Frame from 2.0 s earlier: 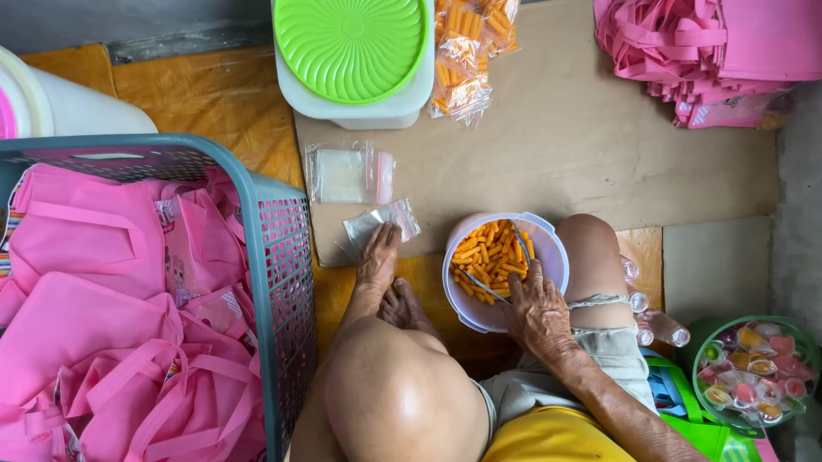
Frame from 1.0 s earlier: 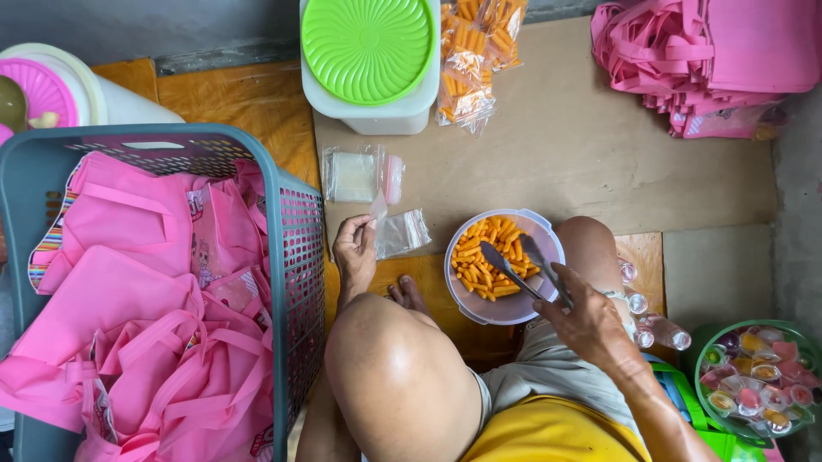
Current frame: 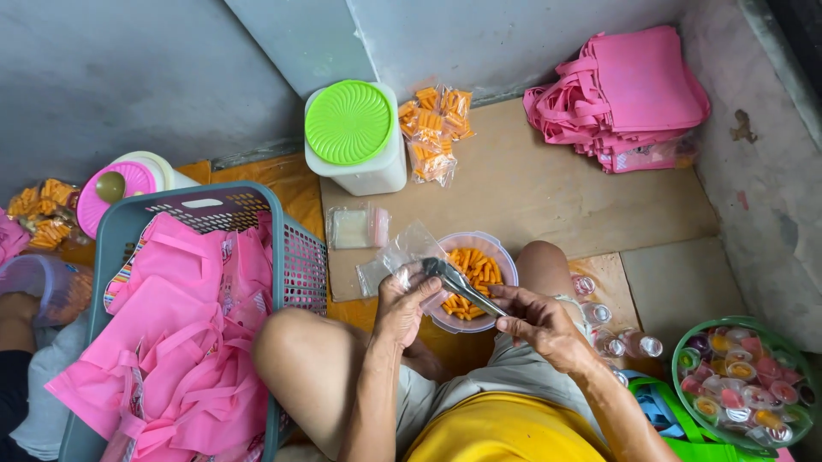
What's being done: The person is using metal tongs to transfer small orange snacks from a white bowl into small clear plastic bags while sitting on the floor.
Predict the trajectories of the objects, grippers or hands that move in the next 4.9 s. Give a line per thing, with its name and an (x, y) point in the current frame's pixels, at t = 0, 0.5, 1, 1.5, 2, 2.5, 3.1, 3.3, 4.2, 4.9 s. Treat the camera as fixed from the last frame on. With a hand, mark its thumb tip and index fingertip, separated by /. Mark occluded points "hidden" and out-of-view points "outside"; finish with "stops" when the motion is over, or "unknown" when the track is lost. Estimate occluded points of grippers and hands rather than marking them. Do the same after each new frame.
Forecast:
metal tongs: (467, 291) (490, 296) (476, 313) (467, 302) (451, 300) (472, 279) (464, 282) (451, 295) (452, 284) (465, 288)
small clear plastic bag: (414, 253) (421, 271) (415, 278) (409, 261) (401, 271) (403, 277) stops
left hand: (440, 280)/(433, 261) (439, 275)/(429, 269) (421, 263)/(417, 269) (449, 277)/(442, 266) (411, 267)/(414, 258) (386, 262)/(388, 260) stops
right hand: (498, 324)/(492, 290) (510, 326)/(511, 307) (494, 338)/(491, 320) (483, 327)/(479, 307) (461, 317)/(464, 292) (493, 289)/(486, 282) (495, 296)/(486, 291) (482, 312)/(478, 301) (472, 291)/(468, 288) (483, 299)/(486, 295)

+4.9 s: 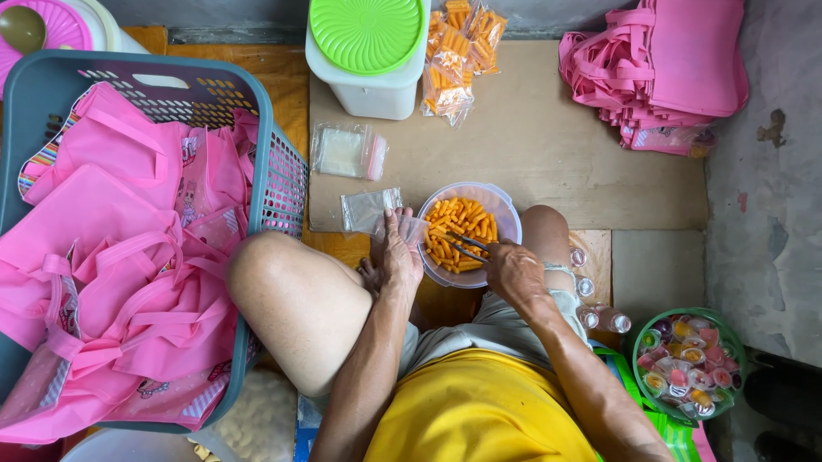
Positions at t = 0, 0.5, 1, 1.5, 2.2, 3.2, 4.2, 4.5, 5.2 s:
metal tongs: (471, 248) (499, 265) (475, 246) (488, 261) (487, 255) (461, 252) (465, 268) (459, 252) (479, 262)
left hand: (392, 208)/(395, 208) (392, 208)/(396, 205) (433, 215)/(427, 207) (414, 212)/(416, 204) (419, 212)/(419, 205) (417, 211)/(420, 203) (376, 210)/(418, 195) (378, 212)/(413, 197) (364, 228)/(390, 210)
right hand: (489, 262)/(491, 259) (517, 287)/(519, 263) (496, 274)/(496, 247) (510, 280)/(509, 267) (500, 269)/(503, 256) (483, 285)/(485, 273) (472, 289)/(475, 265) (470, 275)/(473, 252) (499, 280)/(499, 271)

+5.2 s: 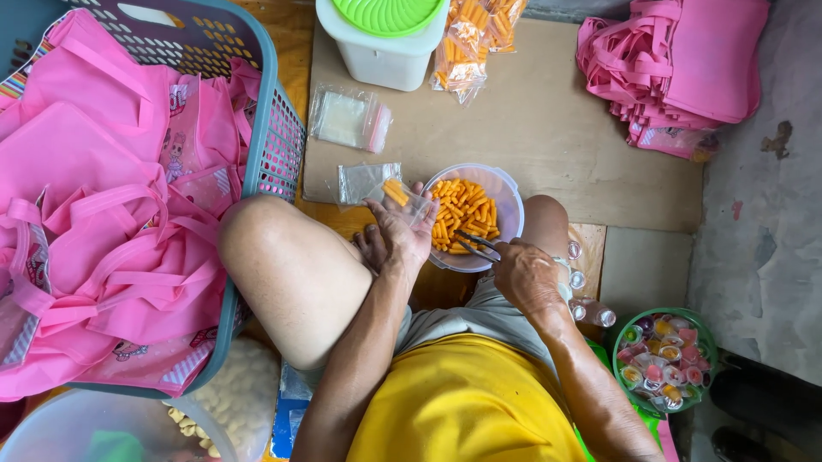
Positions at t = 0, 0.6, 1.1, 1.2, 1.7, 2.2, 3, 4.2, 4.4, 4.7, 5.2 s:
metal tongs: (478, 245) (482, 253) (471, 250) (467, 252) (476, 238) (478, 247) (483, 244) (498, 250) (503, 246) (464, 230) (468, 231)
small clear plastic bag: (403, 199) (403, 201) (413, 200) (412, 200) (409, 198) (405, 196) (420, 194) (411, 194) (416, 192) (426, 194) (424, 189)
left hand: (364, 200)/(392, 183) (364, 200)/(391, 187) (369, 196)/(399, 182) (369, 197)/(401, 181) (374, 193)/(405, 182) (371, 184)/(395, 179) (380, 188)/(411, 179) (391, 184)/(405, 184) (389, 183)/(406, 182) (396, 191)/(427, 178) (401, 178)/(432, 173)
right hand: (497, 265)/(498, 255) (501, 272)/(497, 258) (490, 279)/(493, 260) (478, 275)/(482, 254) (488, 267)/(495, 242) (498, 265)/(500, 252) (495, 272)/(497, 250) (528, 255)/(535, 254) (539, 268)/(535, 256) (498, 255)/(490, 242) (483, 257)/(483, 234)

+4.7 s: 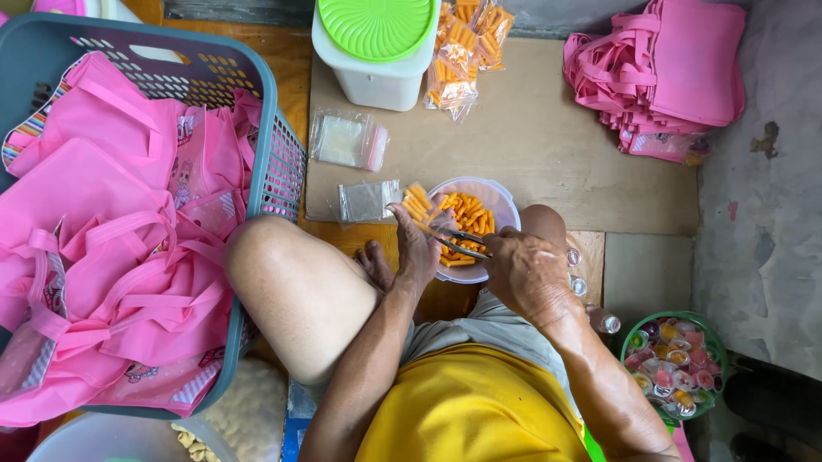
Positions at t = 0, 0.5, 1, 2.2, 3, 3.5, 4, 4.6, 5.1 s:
metal tongs: (460, 241) (464, 242) (500, 248) (475, 238) (465, 238) (469, 243) (467, 240) (496, 256) (489, 252)
left hand: (394, 207)/(423, 193) (397, 194)/(427, 188) (391, 200)/(400, 199) (400, 197)/(408, 192) (411, 195)/(414, 188) (423, 198)/(424, 183) (424, 200)/(426, 183) (409, 197)/(414, 194) (404, 197)/(410, 196)
right hand: (494, 264)/(486, 251) (479, 265)/(479, 244) (524, 267)/(522, 253) (483, 260)/(486, 239) (478, 266)/(484, 237) (484, 268)/(489, 246) (482, 270)/(487, 247) (507, 285)/(510, 259) (514, 255)/(517, 258)

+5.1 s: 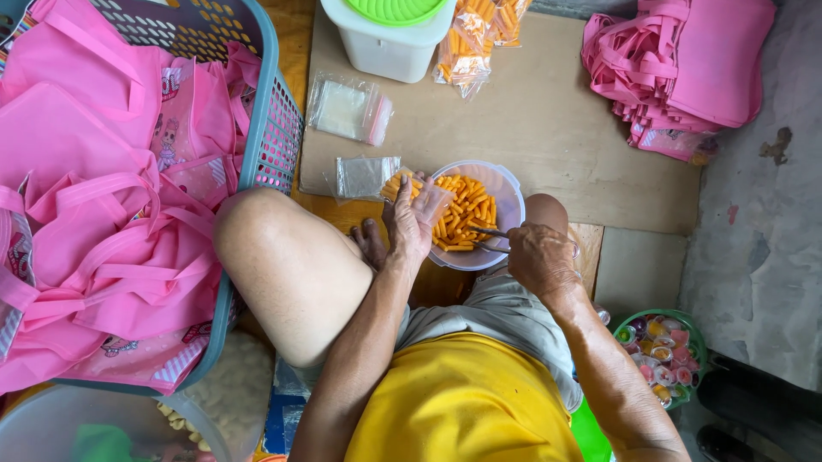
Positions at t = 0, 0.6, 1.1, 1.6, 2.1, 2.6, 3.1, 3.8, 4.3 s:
metal tongs: (492, 240) (497, 242) (463, 241) (502, 246) (468, 228) (473, 239) (507, 237) (483, 233) (519, 245)
small clear plastic bag: (416, 194) (422, 194) (421, 194) (421, 191) (429, 184) (423, 185) (421, 188) stops
left hand: (411, 176)/(416, 176) (389, 177)/(406, 176) (389, 177)/(404, 177) (383, 181)/(400, 175) (405, 174)/(421, 166) (409, 175)/(415, 169) (405, 180)/(412, 175) stops
right hand: (519, 246)/(521, 248) (521, 250)/(518, 242) (487, 243)/(489, 239) (532, 283)/(533, 263) (489, 259)/(489, 245) (485, 268)/(493, 247) (521, 261)/(526, 240) (500, 242)/(504, 233) (537, 269)/(540, 250)

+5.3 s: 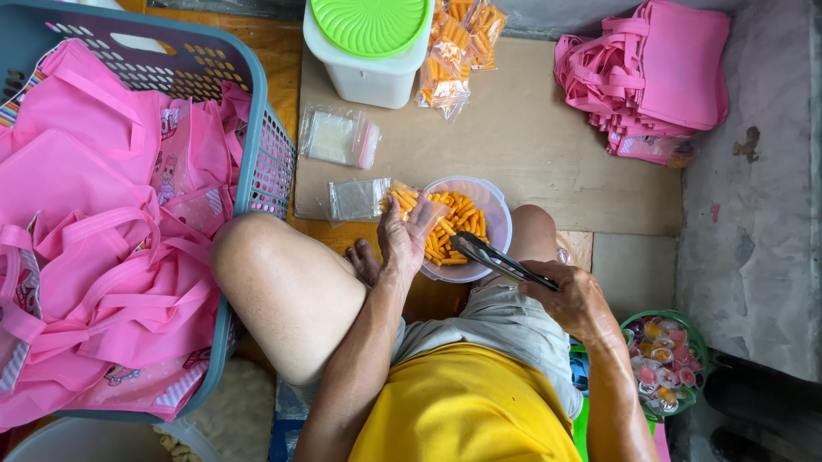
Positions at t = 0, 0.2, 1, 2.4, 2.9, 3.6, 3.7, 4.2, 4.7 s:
metal tongs: (501, 262) (492, 255) (473, 237) (462, 242) (465, 251) (490, 248) (485, 247) (457, 236) (477, 241)
left hand: (393, 197)/(403, 195) (400, 194)/(409, 192) (413, 193)/(413, 191) (397, 199)/(401, 196) (402, 196)/(404, 195) (411, 197)/(410, 200) (413, 198)/(410, 201) (421, 199)/(412, 204) (404, 194)/(401, 199)
right hand: (515, 287)/(519, 267) (508, 280)/(511, 258) (487, 266)/(491, 243) (480, 245)/(493, 237) (487, 257)/(500, 252) (537, 263)/(517, 257) (536, 266)/(512, 258) (496, 254)/(481, 242) (499, 263)/(497, 245)

